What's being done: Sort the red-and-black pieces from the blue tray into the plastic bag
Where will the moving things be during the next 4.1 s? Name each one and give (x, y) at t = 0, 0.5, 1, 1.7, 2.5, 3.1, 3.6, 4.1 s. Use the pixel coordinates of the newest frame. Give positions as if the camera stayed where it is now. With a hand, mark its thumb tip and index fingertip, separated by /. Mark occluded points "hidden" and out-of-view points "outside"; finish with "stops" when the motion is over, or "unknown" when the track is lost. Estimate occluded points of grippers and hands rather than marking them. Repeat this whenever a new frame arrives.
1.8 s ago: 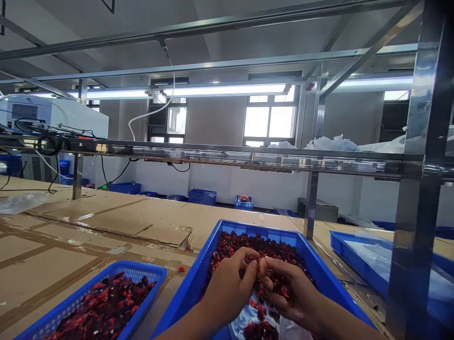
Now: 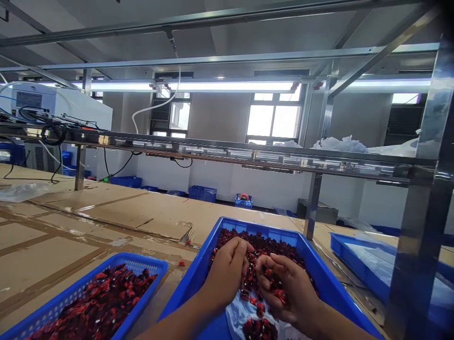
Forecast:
handful of red-and-black pieces: (275, 284) (253, 282) (274, 282) (276, 285) (252, 283) (256, 290) (280, 278) (253, 287)
left hand: (246, 241)/(254, 250) (247, 253)/(253, 267) (244, 246)/(250, 258) (251, 250)/(253, 266) (239, 238)/(247, 259) (245, 244)/(247, 272) (240, 245)/(246, 269) (243, 247)/(254, 267)
right hand: (267, 255)/(260, 273) (247, 292)/(247, 281) (262, 265)/(264, 279) (265, 263)/(266, 280) (245, 294)/(246, 288) (251, 292)/(245, 282) (269, 251)/(267, 268) (250, 282)/(249, 290)

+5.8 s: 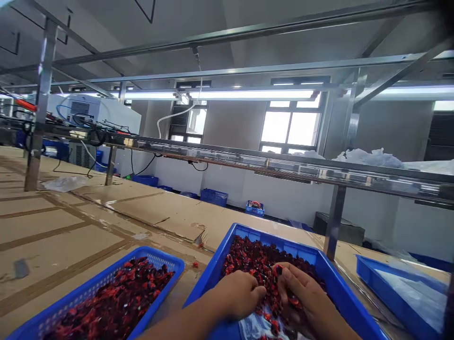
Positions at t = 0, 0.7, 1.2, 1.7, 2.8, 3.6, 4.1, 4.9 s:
handful of red-and-black pieces: hidden hidden hidden hidden (278, 275) (276, 274) (277, 280) (258, 279)
red-and-black piece: (279, 270) (127, 284) hidden hidden hidden hidden hidden hidden
right hand: (282, 271)/(276, 276) (130, 286)/(132, 281) (238, 275)/(237, 273) (252, 299)/(245, 289) (281, 253)/(278, 261) (283, 261)/(274, 259) (274, 255)/(271, 275) (263, 292)/(258, 280)

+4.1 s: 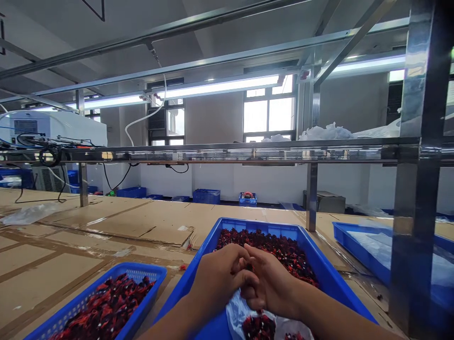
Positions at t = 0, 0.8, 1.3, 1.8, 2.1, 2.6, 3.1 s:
handful of red-and-black pieces: (247, 268) (234, 271) (238, 264) (234, 265) (235, 264) (246, 298) hidden
left hand: (254, 272)/(247, 264) (228, 241)/(243, 250) (237, 252)/(247, 248) (235, 256)/(242, 245) (237, 255)/(243, 247) (246, 262)/(260, 286) (247, 263)/(244, 285)
right hand: (244, 245)/(241, 265) (239, 282)/(234, 271) (239, 272)/(234, 259) (237, 270)/(229, 259) (238, 269)/(233, 253) (243, 253)/(234, 258) (250, 241)/(242, 255)

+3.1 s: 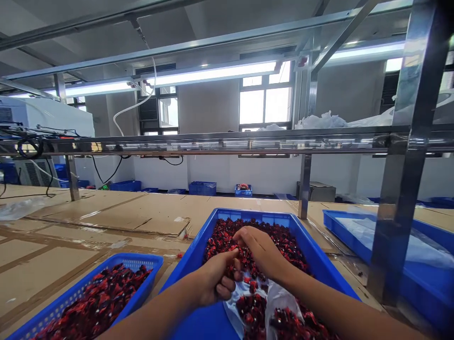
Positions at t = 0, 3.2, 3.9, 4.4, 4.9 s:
left hand: (241, 249)/(238, 269) (238, 253)/(243, 271) (240, 251)/(243, 266) (242, 261)/(245, 276) (243, 263)/(240, 276)
right hand: (244, 229)/(236, 242) (223, 263)/(218, 259) (237, 227)/(235, 231) (241, 231)/(241, 240) (241, 232)/(246, 243)

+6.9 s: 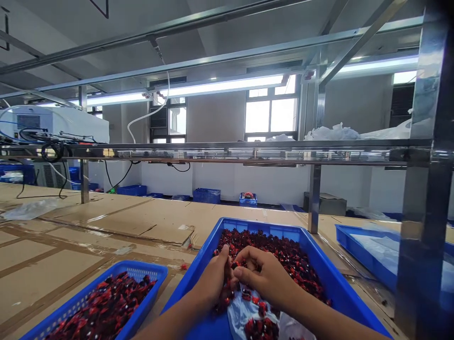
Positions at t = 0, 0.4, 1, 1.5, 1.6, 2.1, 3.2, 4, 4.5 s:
left hand: (229, 242)/(235, 271) (232, 248)/(233, 263) (233, 242)/(228, 261) (231, 245)/(230, 267) (234, 246)/(231, 268) (235, 244)/(229, 265) (237, 247)/(228, 275) (244, 267)/(242, 276) (235, 266)/(237, 264)
right hand: (234, 272)/(236, 267) (238, 271)/(237, 265) (241, 266)/(236, 259) (243, 259)/(237, 262) (243, 259)/(237, 263) (246, 255)/(240, 261) (236, 276)/(233, 261) (232, 285)/(240, 285) (248, 256)/(247, 258)

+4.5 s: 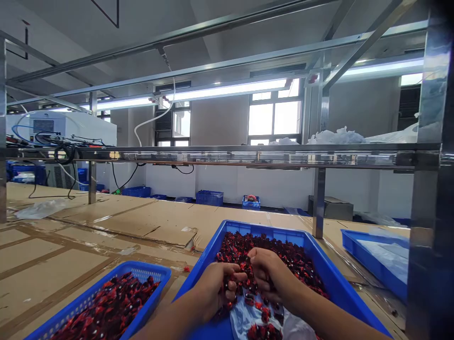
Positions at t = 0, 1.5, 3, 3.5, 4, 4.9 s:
handful of red-and-black pieces: (228, 283) (268, 283) hidden hidden (229, 285) hidden
left hand: (238, 269)/(239, 267) (253, 279)/(257, 268) unknown
right hand: (251, 259)/(250, 261) (250, 249)/(245, 270) (149, 255)/(158, 271) (125, 267)/(136, 270) (233, 295)/(231, 287) (255, 259)/(249, 255)

